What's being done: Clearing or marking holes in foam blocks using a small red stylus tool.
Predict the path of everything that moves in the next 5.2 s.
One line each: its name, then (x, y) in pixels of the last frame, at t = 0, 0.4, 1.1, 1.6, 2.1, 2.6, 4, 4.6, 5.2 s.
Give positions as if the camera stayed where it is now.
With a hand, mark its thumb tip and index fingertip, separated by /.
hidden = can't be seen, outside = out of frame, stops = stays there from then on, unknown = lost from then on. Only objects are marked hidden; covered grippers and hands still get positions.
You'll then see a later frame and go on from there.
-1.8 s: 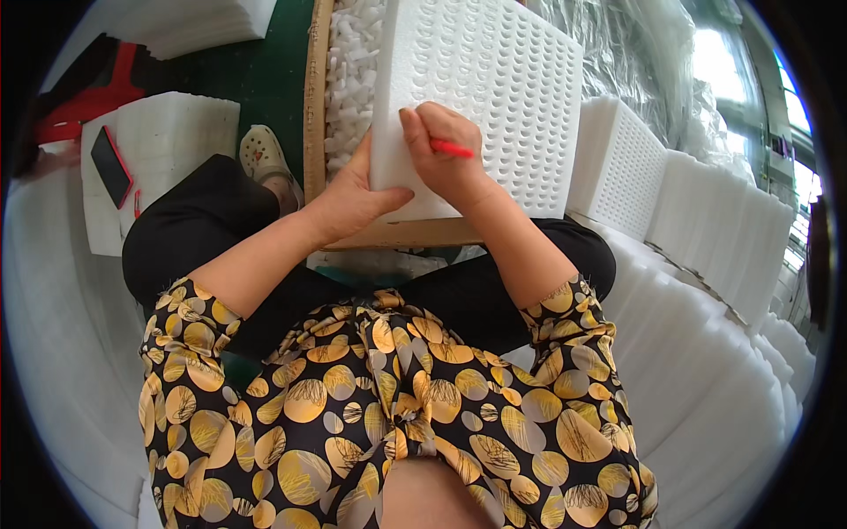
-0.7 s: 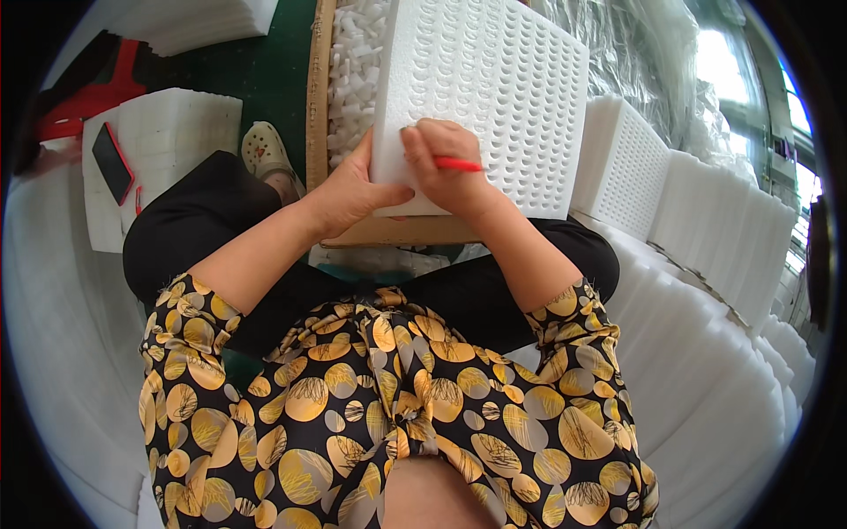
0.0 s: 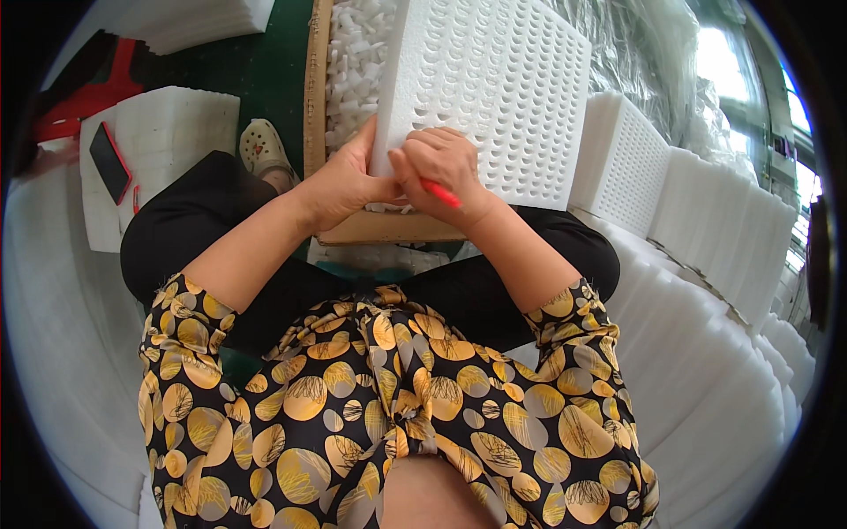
white perforated foam block: (492, 89) (487, 87) (478, 98) (469, 104) (469, 109) (467, 114) (466, 117) (463, 122) (464, 113)
red stylus tool: (439, 193) (462, 166) (525, 128) (514, 134) (526, 121) (511, 124) (513, 138) (466, 156) (497, 139)
left hand: (407, 186)/(413, 121) (386, 178)/(405, 121) (379, 159)/(388, 138) (382, 169)/(387, 148) (370, 169)/(390, 154) (373, 178)/(397, 167) (381, 143)/(389, 128) (385, 152)/(392, 134) (384, 137)/(396, 137)
right hand: (397, 146)/(413, 162) (420, 143)/(434, 166) (511, 99)/(499, 126) (471, 109)/(471, 140) (514, 91)/(501, 120) (508, 91)/(491, 120) (499, 108)/(486, 138) (462, 122)/(463, 149) (434, 123)/(440, 149)

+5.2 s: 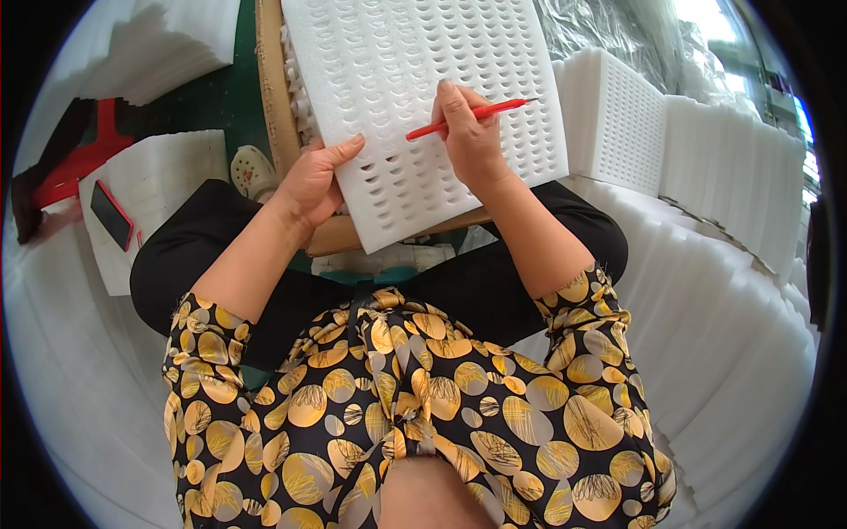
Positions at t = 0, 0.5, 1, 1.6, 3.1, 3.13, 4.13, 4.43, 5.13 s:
white perforated foam block: (431, 98) (446, 99) (431, 104) (436, 102) (435, 109) (438, 109) (437, 111) (440, 118) (432, 120)
red stylus tool: (468, 116) (426, 159) (503, 103) (454, 129) (472, 123) (460, 130) (451, 118) (449, 123) (477, 104)
left hand: (355, 139)/(371, 136) (371, 136)/(387, 135) (363, 148)/(366, 139) (377, 159)/(379, 141) (380, 168)/(382, 147) (379, 168)/(381, 147) (384, 165)/(384, 140) (382, 168)/(384, 145) (373, 164)/(376, 144)
right hand: (400, 115)/(414, 139) (392, 123)/(400, 149) (489, 74)/(475, 102) (418, 106)/(435, 134) (443, 90)/(449, 118) (439, 91)/(447, 118) (407, 101)/(422, 132) (413, 105)/(420, 133) (447, 83)/(448, 113)

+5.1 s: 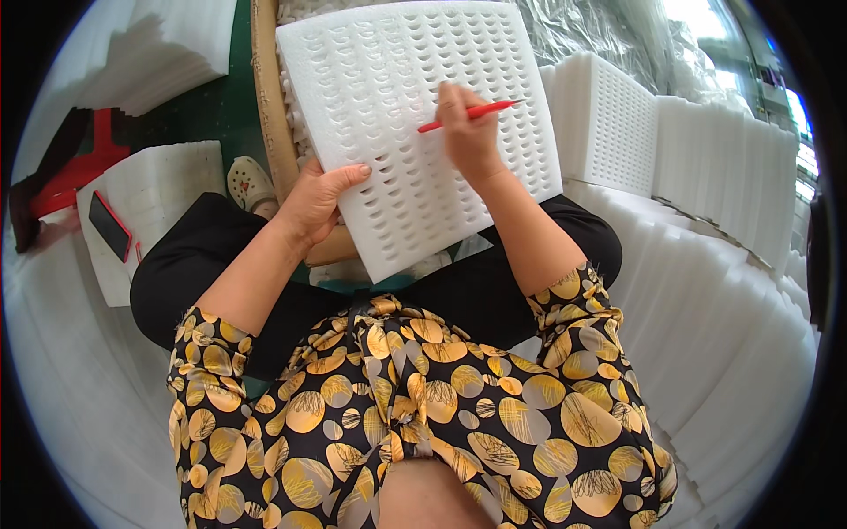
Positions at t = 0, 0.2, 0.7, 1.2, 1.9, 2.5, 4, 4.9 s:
red stylus tool: (468, 114) (445, 132) (428, 144) (470, 116) (470, 111) (431, 139) (472, 103) (427, 143)
right hand: (439, 93)/(440, 123) (422, 103)/(426, 132) (393, 119)/(407, 144) (445, 87)/(437, 119) (440, 88)/(437, 117) (398, 113)/(410, 141) (411, 92)/(422, 120) (395, 111)/(409, 140)

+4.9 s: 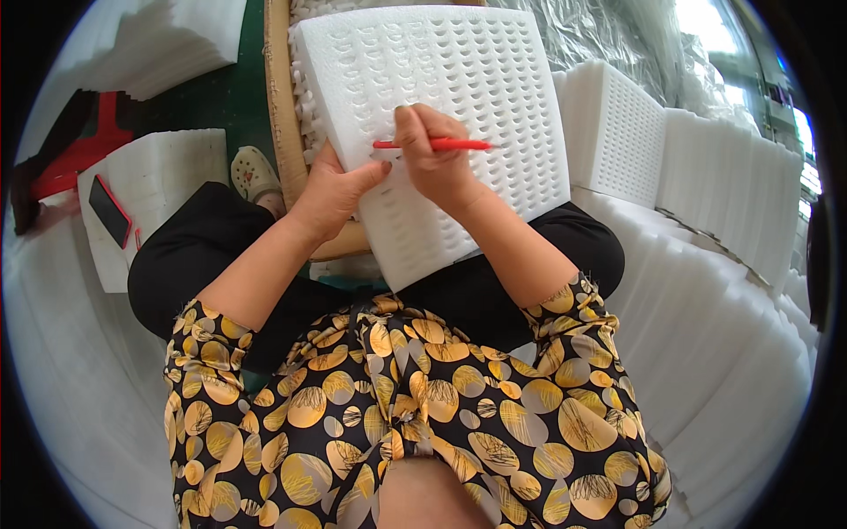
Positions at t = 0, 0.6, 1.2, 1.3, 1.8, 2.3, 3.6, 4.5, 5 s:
white perforated foam block: (443, 135) (446, 135) (446, 134) (444, 134) (432, 128) (444, 131) (436, 138) (433, 32) outside
red stylus tool: (434, 144) (423, 148) (433, 139) (446, 135) (490, 110) (453, 124) (455, 118) (536, 173) (581, 132)
left hand: (384, 168)/(380, 140) (391, 172)/(385, 151) (384, 172)/(382, 151) (383, 171)/(382, 150) (363, 157)/(367, 141) (383, 167)/(385, 147) (384, 166)/(384, 139) (332, 79)/(341, 61) (411, 90)/(424, 65)
right hand: (403, 110)/(417, 140) (377, 130)/(398, 150) (404, 112)/(413, 147) (413, 106)/(417, 143) (466, 80)/(455, 111) (438, 85)/(445, 113) (417, 98)/(425, 127) (540, 145)/(513, 127) (562, 105)/(548, 80)

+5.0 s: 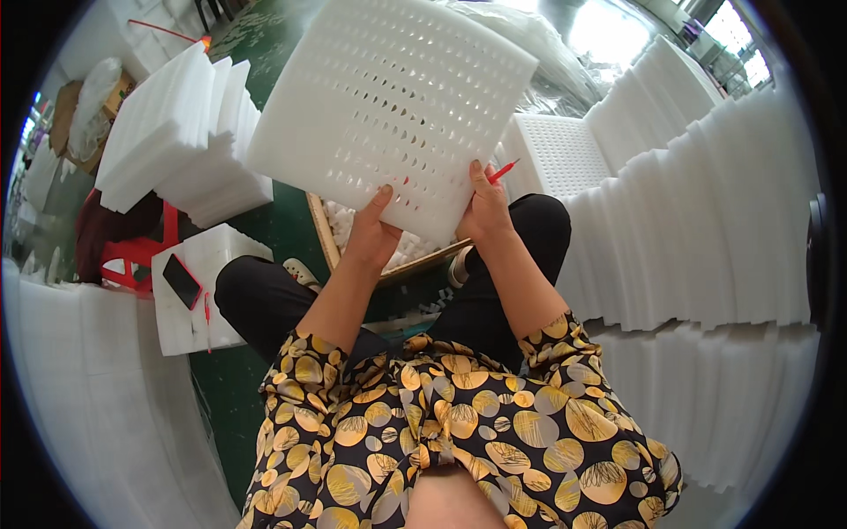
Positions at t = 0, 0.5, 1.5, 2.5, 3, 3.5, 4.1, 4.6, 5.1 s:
white perforated foam block: (394, 106) (437, 102) (441, 114) (406, 152) (384, 158) (376, 170) (396, 157) (364, 168) (379, 149)
red stylus tool: (498, 175) hidden hidden hidden hidden (426, 236) (422, 231) (417, 226) (506, 134)
left hand: (384, 191)/(388, 178) (399, 202)/(385, 178) (393, 182)/(387, 178) (384, 194)/(379, 192) (379, 198)/(380, 192) (342, 174)/(345, 171) (363, 177)/(364, 172) (331, 176)/(332, 168) (269, 180)/(303, 171)
right hand: (475, 164)/(463, 155) (451, 178)/(423, 189) (438, 192)/(407, 202) (413, 226)/(397, 237) (404, 234)/(391, 246) (409, 241)/(399, 251) (413, 238)/(405, 243) (392, 230)/(375, 236) (484, 137)/(473, 134)

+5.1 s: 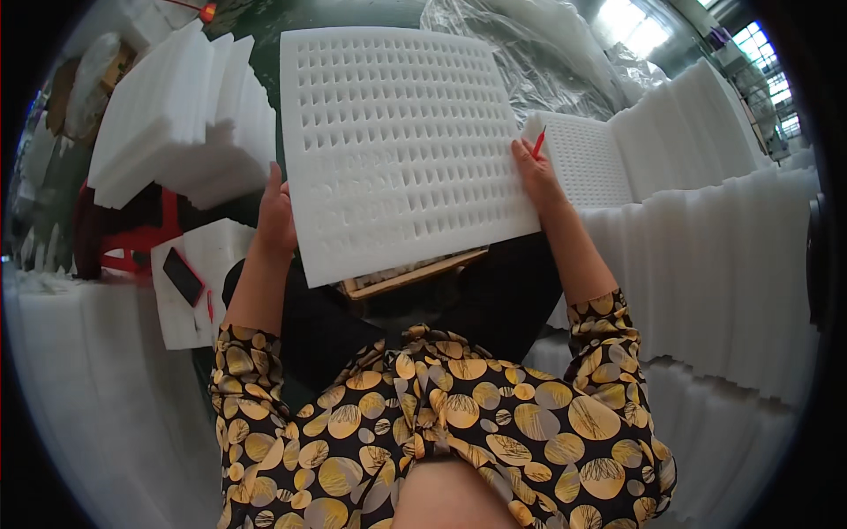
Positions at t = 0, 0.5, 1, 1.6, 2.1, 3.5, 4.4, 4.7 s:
white perforated foam block: (404, 149) (390, 160) (402, 178) (413, 178) hidden (420, 174) (414, 180) (415, 181)
red stylus tool: (537, 145) (517, 117) (440, 160) (413, 197) (421, 187) (409, 208) (458, 183) (448, 194)
left hand: (285, 173)/(322, 166) (334, 202)/(345, 196) (356, 209)/(361, 208) (367, 217)/(369, 207) unknown
right hand: (515, 146)/(503, 140) (511, 114)/(516, 105) (424, 142)/(410, 170) (400, 176)/(414, 195) (397, 177)/(410, 195) (380, 184)/(394, 203) (450, 168)/(448, 192) (416, 188)/(428, 208)

